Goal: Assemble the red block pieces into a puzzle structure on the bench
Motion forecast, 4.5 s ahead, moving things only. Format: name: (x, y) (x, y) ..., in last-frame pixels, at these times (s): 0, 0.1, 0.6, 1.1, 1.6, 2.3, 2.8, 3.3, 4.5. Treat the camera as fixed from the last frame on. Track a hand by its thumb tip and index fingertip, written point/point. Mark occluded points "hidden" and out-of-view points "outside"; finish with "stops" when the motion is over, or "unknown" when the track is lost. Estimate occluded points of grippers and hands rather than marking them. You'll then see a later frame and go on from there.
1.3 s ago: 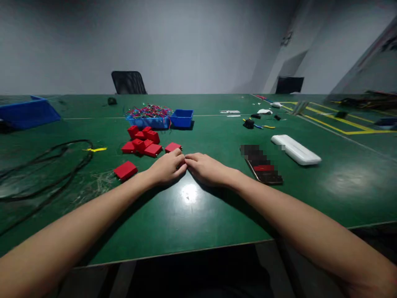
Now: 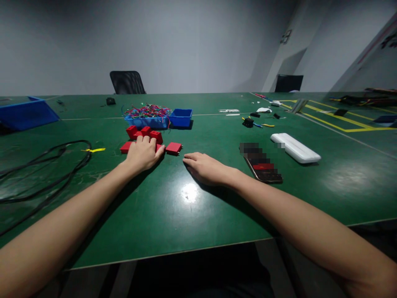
red U-shaped base block: (153, 138) (153, 139) (168, 141) (176, 147) (173, 144) (195, 158) (202, 144) (200, 157) (206, 158)
flat red block with pins: (159, 149) (159, 149) (173, 154) (189, 159) (175, 156) stops
flat red block with pins: (174, 148) (174, 148) (180, 147) (188, 146) (185, 146) stops
left hand: (164, 147)/(154, 144) (164, 147)/(154, 144) (176, 152)/(169, 145) (185, 159)/(186, 145) (179, 154)/(177, 148) (187, 174)/(193, 164) (185, 174)/(193, 161) (195, 151)/(195, 159) (200, 155)/(202, 154)
right hand: (187, 167)/(184, 168) (187, 167)/(184, 168) (187, 167)/(184, 167) (190, 158)/(191, 161) (197, 155)/(197, 154) (191, 154)/(191, 153) (200, 142)/(202, 141) (202, 157)/(200, 145) (205, 156)/(203, 144)

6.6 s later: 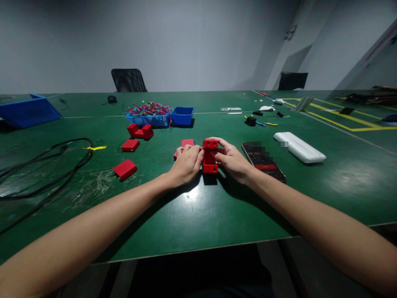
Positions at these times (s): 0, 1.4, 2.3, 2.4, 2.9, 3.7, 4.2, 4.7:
red U-shaped base block: (210, 156) (209, 157) (208, 147) (207, 148) (203, 147) (207, 147) (214, 157) (212, 150)
left hand: (204, 153)/(202, 160) (203, 153)/(202, 159) (202, 160)/(201, 147) (199, 159)/(200, 146) (197, 156)/(196, 144) (206, 155)/(202, 143) (213, 167)/(213, 148) (214, 161)/(204, 144)
right hand: (208, 155)/(207, 142) (207, 159)/(206, 142) (209, 148)/(221, 137) (208, 149)/(221, 137) (210, 145)/(215, 140) (212, 146)/(208, 149) (206, 162)/(209, 159) (212, 145)/(216, 139)

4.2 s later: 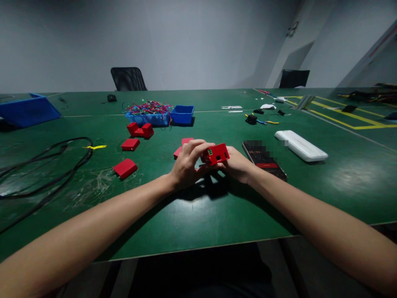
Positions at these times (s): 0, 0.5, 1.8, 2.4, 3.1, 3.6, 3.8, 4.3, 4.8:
red U-shaped base block: (215, 155) (213, 148) (207, 142) (204, 149) (193, 141) (171, 135) (168, 133) (189, 143) (186, 144)
flat red block with pins: (178, 152) (178, 152) (178, 152) (178, 152) (178, 152) (178, 152) (178, 152) (195, 165) (198, 168)
left hand: (214, 166)/(214, 146) (215, 160)/(204, 142) (202, 144)/(203, 144) (207, 149)/(210, 146) (194, 139)/(193, 137) (170, 131)/(173, 134) (168, 131)/(169, 132) (189, 141)/(187, 140) (188, 136)/(191, 143)
right hand: (207, 160)/(210, 157) (213, 143)/(217, 137) (213, 142)/(215, 133) (209, 151)/(213, 141) (209, 147)/(211, 145) (210, 153)/(210, 151) (210, 156)/(210, 154) (205, 156)/(205, 152) (200, 181)/(197, 151)

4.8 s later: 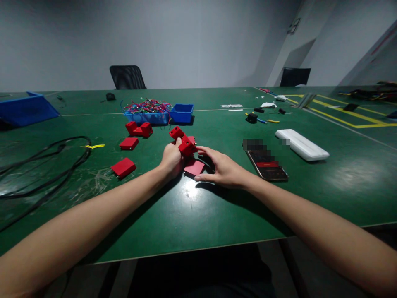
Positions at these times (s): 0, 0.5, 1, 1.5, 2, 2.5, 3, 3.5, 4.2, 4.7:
red U-shaped base block: (182, 142) (182, 142) (184, 144) (194, 148) stops
flat red block with pins: (194, 167) (197, 165) (210, 144) (209, 144) (212, 142) (210, 144) (219, 148) (218, 147) (215, 145) (218, 143)
left hand: (185, 133)/(188, 141) (178, 132)/(187, 136) (184, 135)/(190, 138) (201, 151)/(197, 140) (198, 146)/(193, 140) stops
right hand: (196, 181)/(193, 149) (201, 173)/(197, 146) (215, 139)/(210, 142) (209, 144)/(209, 144) (212, 145)/(214, 139) (214, 142)/(216, 141) (216, 142)/(216, 141) (207, 147)/(216, 145) (207, 154)/(206, 143) (209, 136)/(210, 143)

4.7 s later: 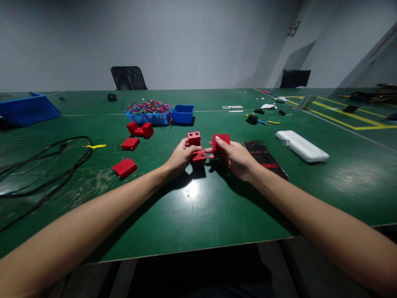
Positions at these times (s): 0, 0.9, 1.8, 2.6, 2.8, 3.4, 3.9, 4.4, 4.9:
red U-shaped base block: (196, 147) (200, 147) (200, 148) (202, 149) (202, 149) (200, 150) (200, 149) (201, 149) (203, 152)
flat red block with pins: (221, 144) (207, 147) (206, 151) (209, 152) (208, 151) (205, 151) (205, 151) (208, 150) (209, 154)
left hand: (202, 148)/(197, 140) (212, 160)/(204, 138) (212, 165)/(201, 136) (215, 164)/(204, 134) (215, 163)/(204, 134) (211, 164)/(207, 140) (211, 164)/(206, 139) (213, 163)/(207, 140) (211, 169)/(205, 134)
right hand: (212, 137)/(212, 144) (208, 141)/(208, 136) (208, 142)/(209, 139) (205, 150)/(210, 138) (203, 154)/(210, 137) (206, 145)/(212, 147) (208, 143)/(207, 144) (208, 143)/(209, 142) (205, 152)/(205, 134)

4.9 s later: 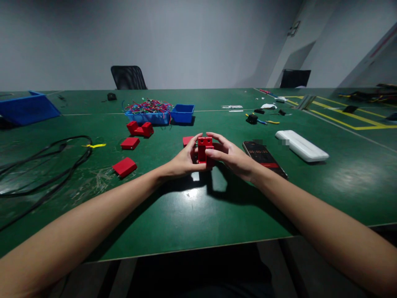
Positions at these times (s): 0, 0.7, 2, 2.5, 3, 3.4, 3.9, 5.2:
flat red block with pins: (209, 153) (209, 154) (210, 153) (210, 148) (203, 143) (206, 148) stops
flat red block with pins: (187, 141) (187, 141) (218, 156) (219, 157) (216, 156) (217, 156) (220, 143) (221, 145)
left hand: (211, 168)/(206, 133) (211, 166)/(208, 141) (207, 162)/(203, 132) (209, 173)/(204, 137) (204, 165)/(197, 133) (205, 172)/(202, 135) stops
right hand: (205, 151)/(205, 134) (206, 179)/(202, 134) (204, 174)/(204, 135) (210, 168)/(204, 137) (211, 166)/(215, 155) (213, 164)/(210, 152) (216, 144)/(216, 132) (217, 152)/(217, 142)

